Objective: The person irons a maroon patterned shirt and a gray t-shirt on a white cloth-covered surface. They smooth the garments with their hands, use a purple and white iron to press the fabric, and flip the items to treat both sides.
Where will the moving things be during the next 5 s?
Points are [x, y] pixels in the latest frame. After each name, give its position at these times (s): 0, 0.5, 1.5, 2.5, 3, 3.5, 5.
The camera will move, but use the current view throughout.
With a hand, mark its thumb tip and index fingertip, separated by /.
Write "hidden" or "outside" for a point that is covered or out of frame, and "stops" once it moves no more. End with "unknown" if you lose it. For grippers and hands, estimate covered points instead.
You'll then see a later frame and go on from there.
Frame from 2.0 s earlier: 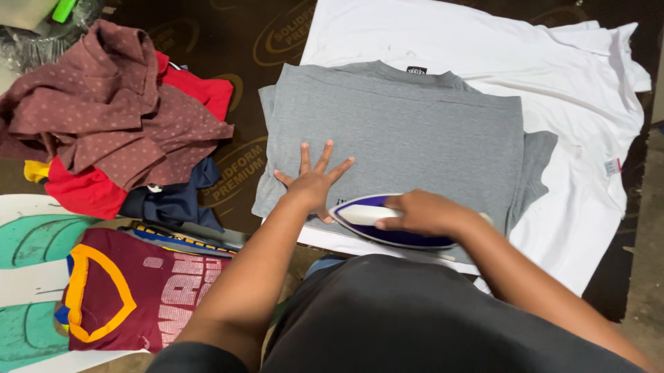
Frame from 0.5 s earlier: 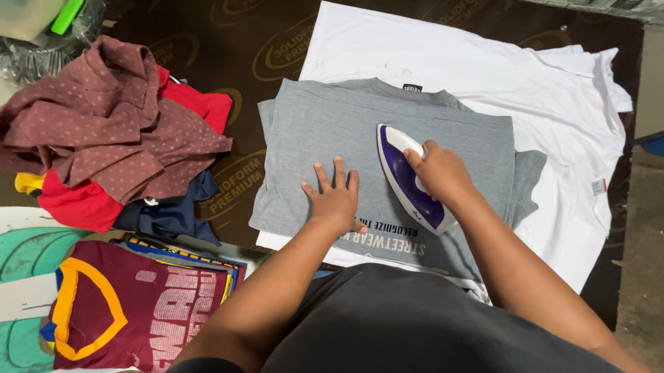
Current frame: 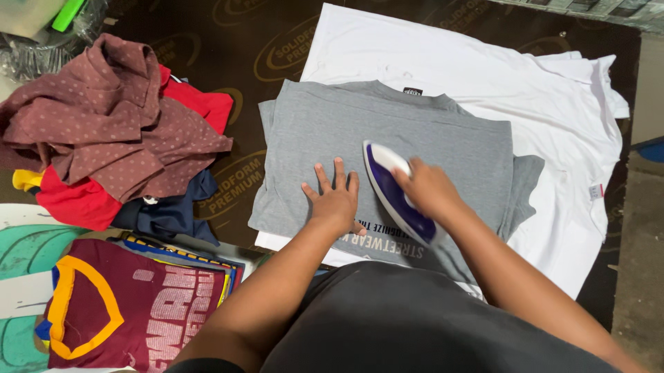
purple and white iron: [403, 194] [409, 218] [369, 195] [344, 215] [354, 212] [370, 201] [374, 156]
left hand: [363, 236]/[352, 172] [366, 232]/[352, 175] [276, 196]/[267, 186] [277, 189]/[270, 187] [276, 191]/[271, 185] [273, 182]/[273, 168] [310, 173]/[304, 121]
right hand: [396, 170]/[410, 174] [398, 194]/[413, 192] [356, 177]/[369, 175] [325, 218]/[338, 202] [333, 215]/[344, 201] [353, 194]/[364, 182] [371, 135]/[387, 142]

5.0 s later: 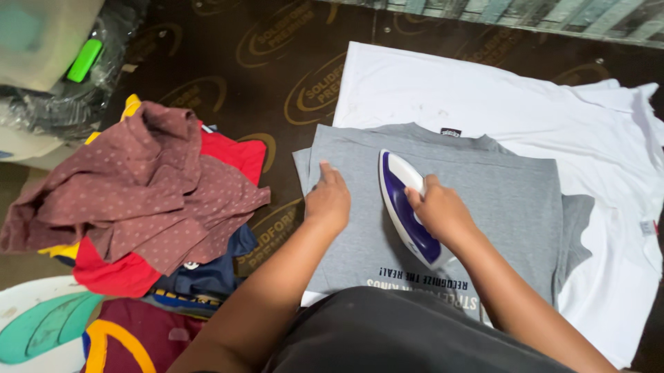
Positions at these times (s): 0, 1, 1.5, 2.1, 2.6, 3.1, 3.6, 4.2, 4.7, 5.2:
purple and white iron: [413, 209] [437, 205] [462, 203] [506, 231] [510, 262] [497, 264] [486, 222] [541, 232] [541, 243] [526, 261]
right hand: [410, 189]/[425, 193] [434, 179]/[450, 188] [465, 175]/[478, 187] [513, 203]/[524, 215] [514, 237]/[526, 246] [498, 244]/[511, 249] [490, 200]/[502, 207] [553, 207]/[563, 219] [549, 217]/[560, 228] [529, 240]/[540, 245]

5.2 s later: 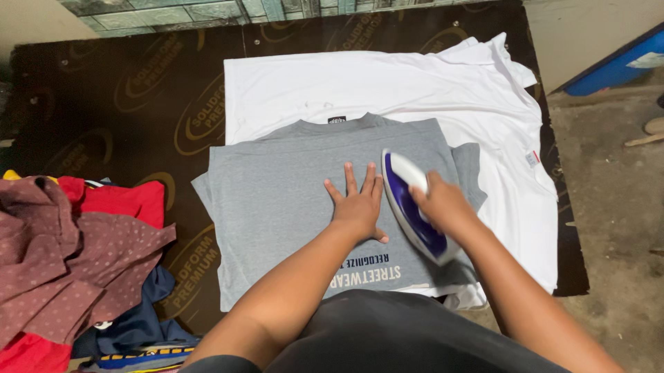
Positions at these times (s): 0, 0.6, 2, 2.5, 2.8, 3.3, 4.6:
purple and white iron: [418, 206] [393, 205] [417, 199] [416, 216] [407, 187] [382, 207] [372, 215]
left hand: [384, 244]/[377, 174] [342, 249]/[322, 186] [384, 255]/[379, 185] [383, 253]/[380, 184] [373, 253]/[372, 187] [339, 260]/[329, 190] [339, 259]/[319, 188]
right hand: [412, 186]/[427, 189] [385, 190]/[394, 177] [412, 178]/[428, 180] [411, 194]/[430, 195] [403, 164]/[419, 168] [372, 191]/[388, 188] [360, 201]/[378, 194]

